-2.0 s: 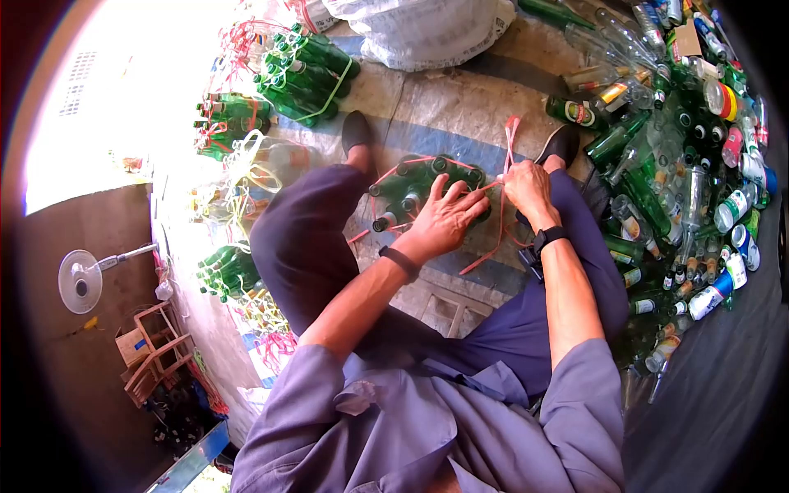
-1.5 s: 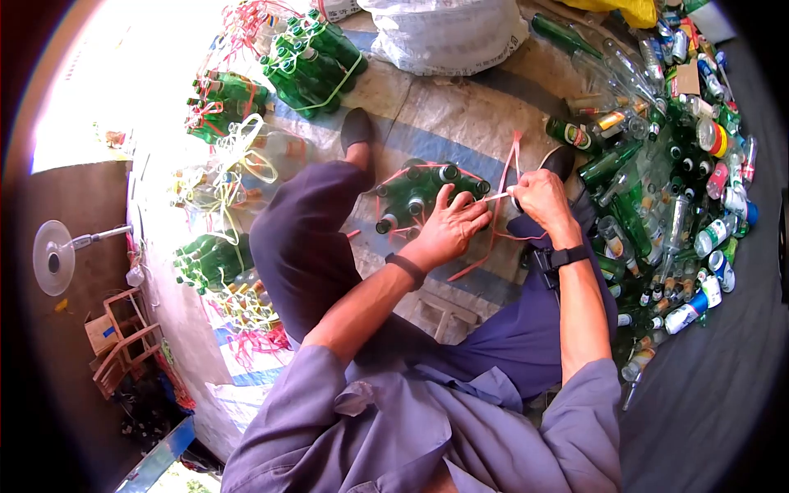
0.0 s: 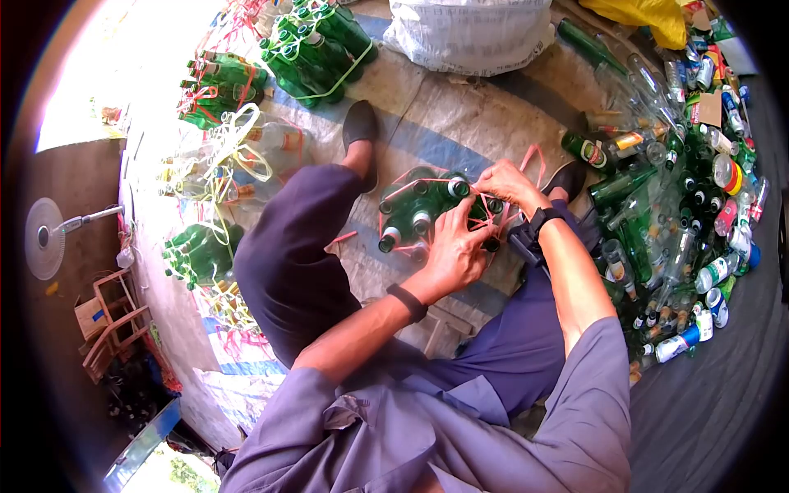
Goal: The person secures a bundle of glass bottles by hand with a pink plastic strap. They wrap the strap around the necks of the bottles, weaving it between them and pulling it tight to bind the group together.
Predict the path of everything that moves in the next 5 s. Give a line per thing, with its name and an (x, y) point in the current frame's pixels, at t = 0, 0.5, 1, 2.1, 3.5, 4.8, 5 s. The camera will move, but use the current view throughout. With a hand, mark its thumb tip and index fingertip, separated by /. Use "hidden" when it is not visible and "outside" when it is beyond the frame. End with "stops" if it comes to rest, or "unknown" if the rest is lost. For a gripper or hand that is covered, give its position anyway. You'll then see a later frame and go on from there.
pink plastic strap: (486, 200) (484, 202) (482, 206) (480, 210) (488, 190) (486, 179) (479, 181)
left hand: (482, 248)/(494, 226) (478, 226)/(486, 220) (478, 223)/(481, 218) (456, 234)/(454, 234) (475, 238)/(485, 205) (477, 223)/(489, 193) (472, 231)/(484, 197)
right hand: (474, 185)/(481, 187) (473, 187)/(481, 190) (475, 188)/(482, 187) (479, 184)/(484, 183) (479, 152)/(488, 163) (481, 170)/(484, 171) (474, 170)/(476, 172)

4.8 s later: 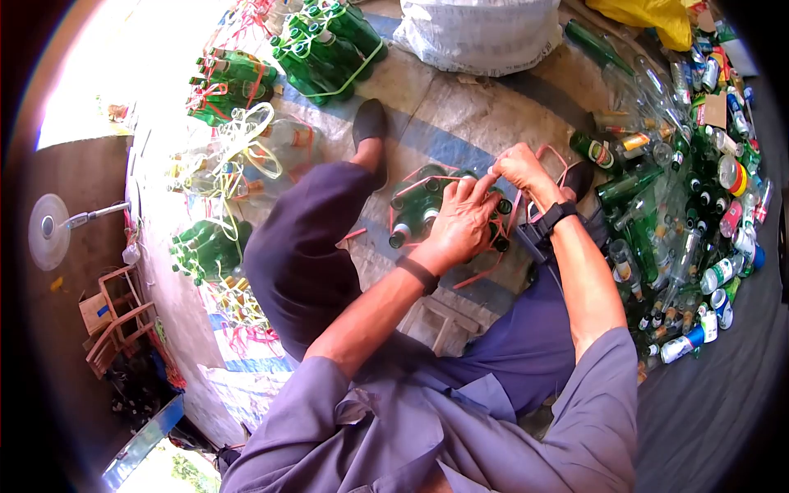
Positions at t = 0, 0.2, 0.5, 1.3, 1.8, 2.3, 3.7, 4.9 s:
bundle of green glass bottles: (444, 210) (445, 209) (447, 220) (447, 220) (448, 219) (450, 214) (456, 210) (463, 209)
pink plastic strap: (496, 177) (489, 179) (488, 193) (490, 196) (498, 212) (502, 217) (485, 254) (472, 256)
left hand: (488, 220)/(500, 191) (483, 229)/(494, 195) (449, 245)/(448, 214) (417, 242)/(415, 246) (405, 210)/(400, 223) (422, 205)/(403, 211) (427, 197)/(423, 165) (453, 262)/(456, 211)
right hand: (491, 169)/(494, 169) (484, 168)/(486, 170) (490, 165)/(493, 169) (495, 167)/(497, 169) (511, 192)/(513, 194) (510, 209)/(508, 211) (492, 252)/(493, 256) (479, 261)/(482, 260)

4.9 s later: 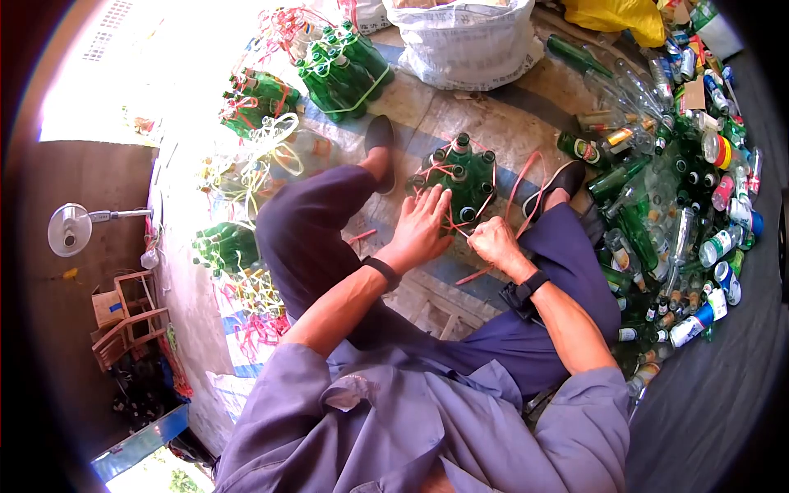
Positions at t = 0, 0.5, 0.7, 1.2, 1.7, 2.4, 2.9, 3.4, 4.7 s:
pink plastic strap: (466, 233) (475, 229) (472, 222) (465, 211) (483, 205) (480, 205) (484, 205) (477, 203) (481, 198)
left hand: (448, 237)/(448, 189) (446, 233)/(445, 189) (447, 233)/(445, 190) (446, 230)/(448, 190) (448, 230)/(461, 209) (462, 213)/(465, 201) (470, 214)/(475, 209) (463, 199)/(463, 194) (453, 158)/(457, 161)
right hand: (472, 236)/(475, 237) (482, 229)/(484, 234) (478, 218)/(485, 223) (468, 195)/(475, 195) (489, 195)/(497, 199) (481, 201)/(480, 205) (481, 210)/(487, 214) (477, 207)/(488, 215) (485, 200)/(488, 213)

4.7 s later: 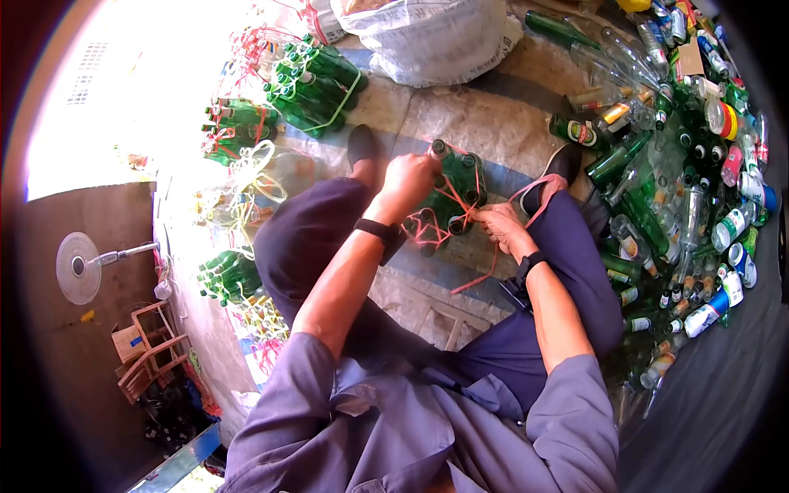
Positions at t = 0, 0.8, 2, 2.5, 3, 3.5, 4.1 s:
bundle of green glass bottles: (441, 194) (432, 195) (428, 197) (425, 194) stops
pink plastic strap: (466, 207) (475, 219) (479, 223) (463, 200) (479, 188) stops
left hand: (430, 168)/(435, 170) (460, 231)/(454, 190) (450, 224)/(449, 196) (453, 224)/(450, 196) (451, 225)/(449, 194) (455, 223)/(455, 194) (461, 203)/(464, 198)
right hand: (471, 208)/(475, 221) (477, 217)/(482, 232) (484, 222)/(490, 230) (466, 183)/(471, 183) (486, 171)/(492, 173) (474, 177)/(490, 182) (477, 179)/(494, 183)

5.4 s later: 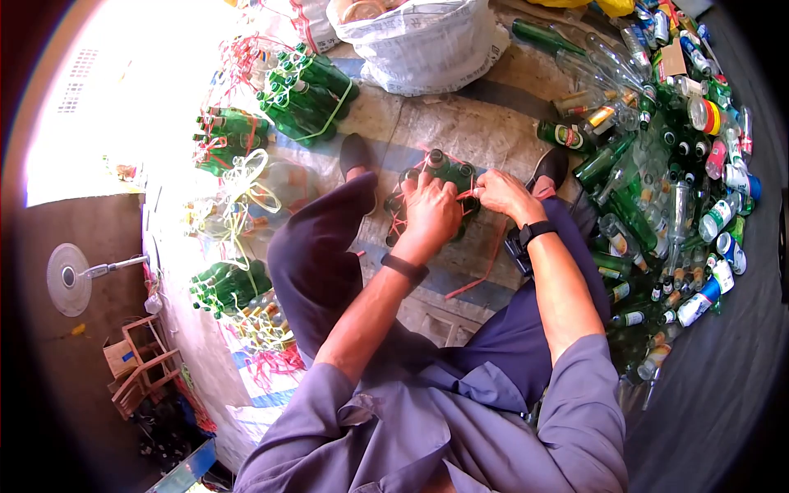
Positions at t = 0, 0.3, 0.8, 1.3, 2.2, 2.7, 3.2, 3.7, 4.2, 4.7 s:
bundle of green glass bottles: (434, 198) (436, 201) (437, 203) (437, 203) (436, 202) (435, 198) (432, 195) (426, 198) (409, 235) (411, 239)
pink plastic strap: (469, 194) (465, 195) (460, 194) (459, 191) (464, 194) (479, 189) (485, 192) (483, 198) (451, 263) (460, 258)
left hand: (451, 198)/(450, 197) (444, 198)/(441, 197) (437, 197)/(427, 199) (428, 189)/(422, 191) (425, 187)/(426, 177) (466, 224)/(480, 182) (458, 210)/(475, 184) (455, 217)/(471, 186) (412, 270)/(446, 251) (441, 275)/(437, 228)
right hand: (481, 189)/(482, 190) (484, 189)/(484, 188) (480, 185)/(481, 185) (481, 186)/(479, 185) (482, 189)/(485, 188) (484, 191)/(487, 190) (487, 189)/(493, 192) (488, 192)/(495, 197) (456, 262)/(465, 265) (466, 254)/(474, 257)

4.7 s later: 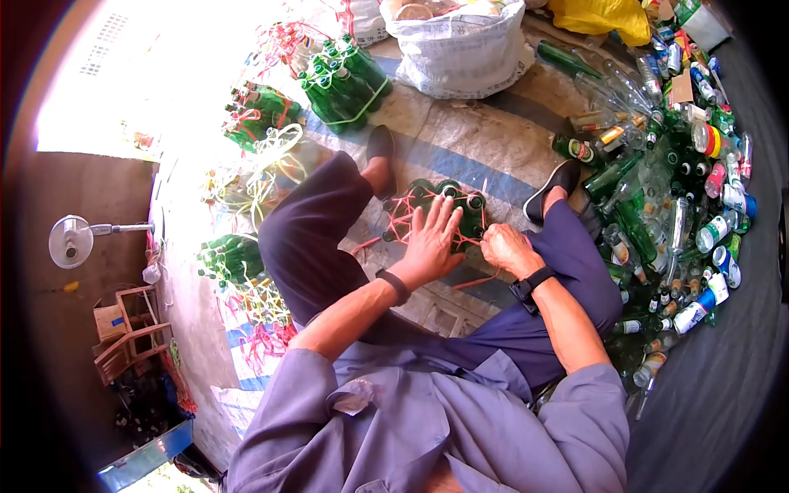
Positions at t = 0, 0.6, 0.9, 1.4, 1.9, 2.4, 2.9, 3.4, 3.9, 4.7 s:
pink plastic strap: (478, 242) (478, 242) (481, 243) (477, 234) (472, 217) (487, 209) (483, 212) (480, 216) (475, 222) (469, 222)
left hand: (461, 255)/(462, 208) (466, 240)/(446, 199) (465, 238)/(446, 199) (465, 236)/(446, 202) (464, 232)/(445, 199) (465, 233)/(446, 201) (473, 228)/(478, 217) (473, 226)/(473, 216) (461, 223)/(460, 216) (449, 221)/(446, 205)
right hand: (484, 238)/(491, 242) (485, 241)/(490, 246) (486, 243)/(493, 248) (484, 231)/(490, 232) (474, 210)/(481, 210) (490, 206)/(494, 208) (480, 206)/(491, 211) (480, 209)/(489, 209) (479, 208)/(488, 213) (487, 209)/(489, 211)

